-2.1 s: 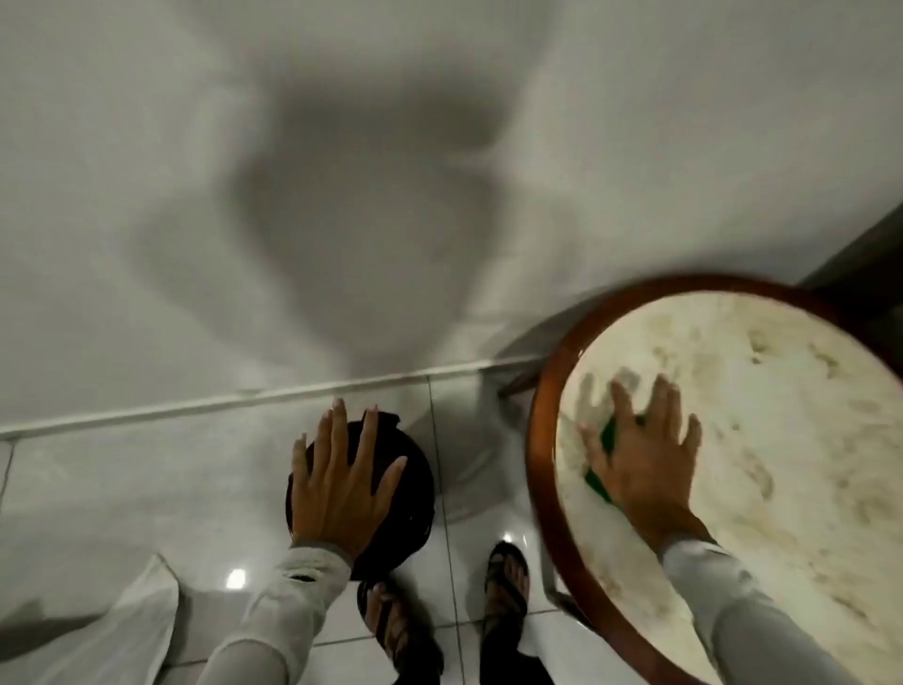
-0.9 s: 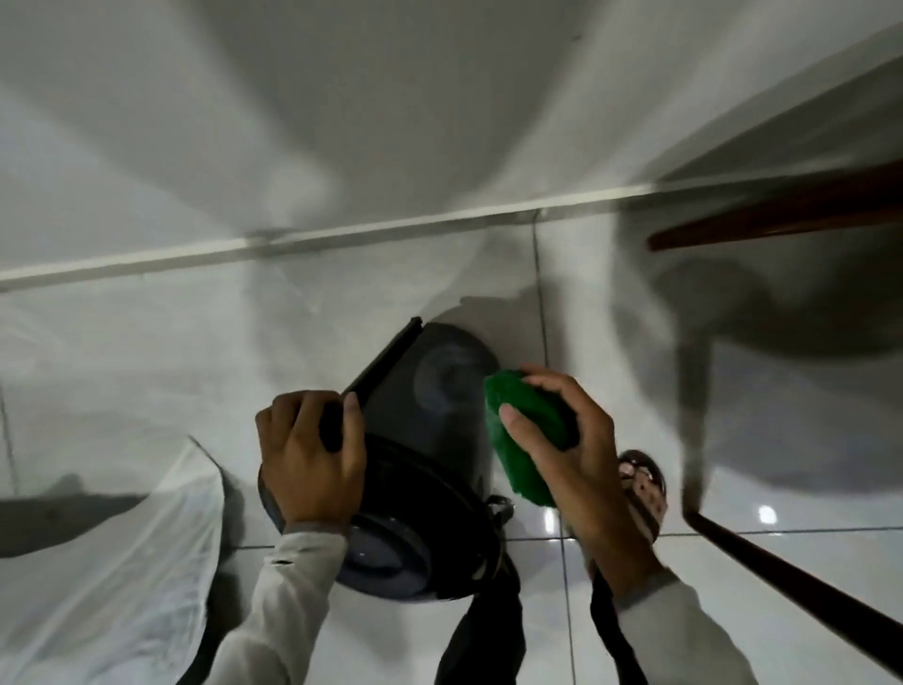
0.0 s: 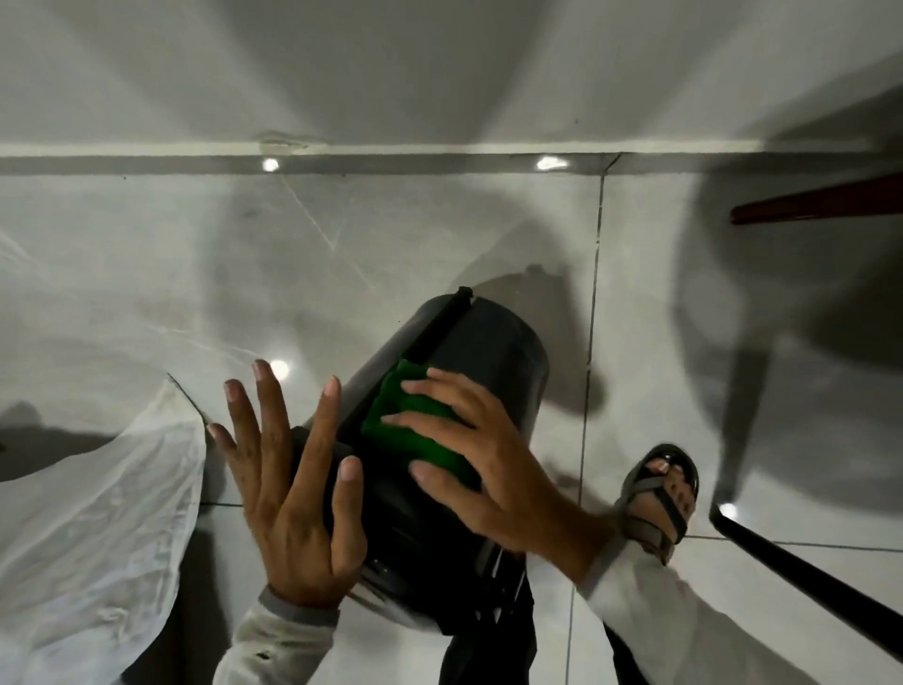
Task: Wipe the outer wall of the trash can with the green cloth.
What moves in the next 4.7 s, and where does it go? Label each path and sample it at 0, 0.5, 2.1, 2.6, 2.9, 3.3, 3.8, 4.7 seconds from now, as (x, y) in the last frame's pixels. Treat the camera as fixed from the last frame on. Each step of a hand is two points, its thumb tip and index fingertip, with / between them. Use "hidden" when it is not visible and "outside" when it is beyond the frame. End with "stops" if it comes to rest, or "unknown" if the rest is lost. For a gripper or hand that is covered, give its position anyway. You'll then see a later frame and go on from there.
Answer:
black trash can: (416, 473) (453, 471) hidden hidden hidden (466, 492) (461, 535) (475, 551)
green cloth: (419, 421) (431, 426) (522, 339) (513, 359) (502, 407) (538, 431) (560, 428) (481, 495)
left hand: (344, 446)/(324, 376) (365, 446)/(336, 375) unknown
right hand: (409, 463)/(385, 418) (421, 460)/(403, 419) (505, 340)/(512, 315) (504, 358)/(507, 337) (510, 439)/(497, 409) (535, 446)/(523, 408) (552, 432)/(545, 393) (489, 513)/(464, 492)

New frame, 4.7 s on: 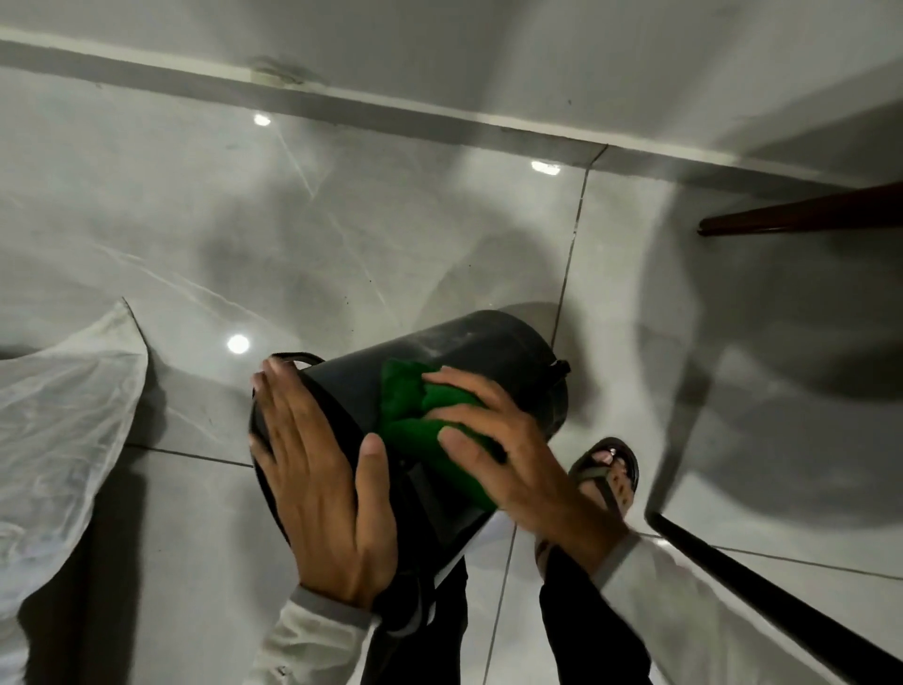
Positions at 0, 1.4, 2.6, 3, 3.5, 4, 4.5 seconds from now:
black trash can: (412, 459) (415, 508) (471, 523) (483, 517) (488, 535) (498, 539) (510, 540)
green cloth: (427, 421) (479, 403) (484, 408) (511, 392) (506, 426) (512, 473) (522, 395)
left hand: (367, 437)/(280, 362) (330, 483)/(310, 415) (431, 477)/(403, 410) (441, 467)/(426, 400) (451, 478)/(440, 408) (462, 480)/(435, 412) (470, 490)/(465, 421)
right hand: (433, 436)/(411, 419) (473, 400)/(471, 381) (485, 413)/(475, 389) (509, 384)/(502, 383) (508, 438)/(498, 397) (510, 493)/(506, 438) (524, 390)/(516, 382)

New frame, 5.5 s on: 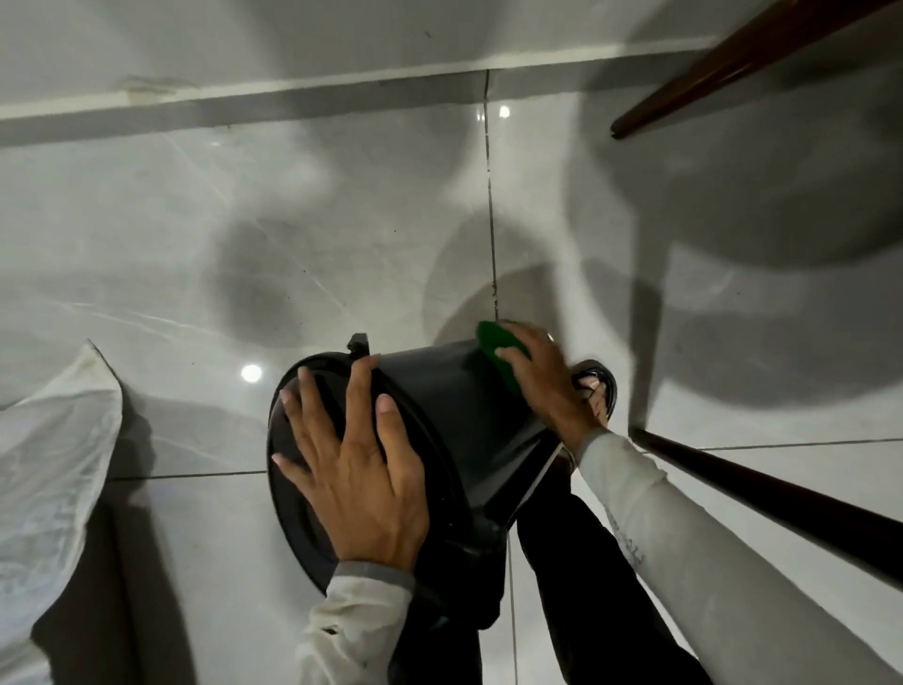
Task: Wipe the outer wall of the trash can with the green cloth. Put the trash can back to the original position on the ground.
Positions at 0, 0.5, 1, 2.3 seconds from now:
black trash can: (430, 466) (421, 466) (421, 432) (371, 79)
green cloth: (498, 350) (517, 411) (555, 340) hidden
left hand: (381, 410)/(364, 354) (373, 401)/(367, 370) (356, 280)/(338, 323) unknown
right hand: (493, 348)/(491, 326) (532, 445)/(511, 436) (567, 335)/(546, 301) unknown

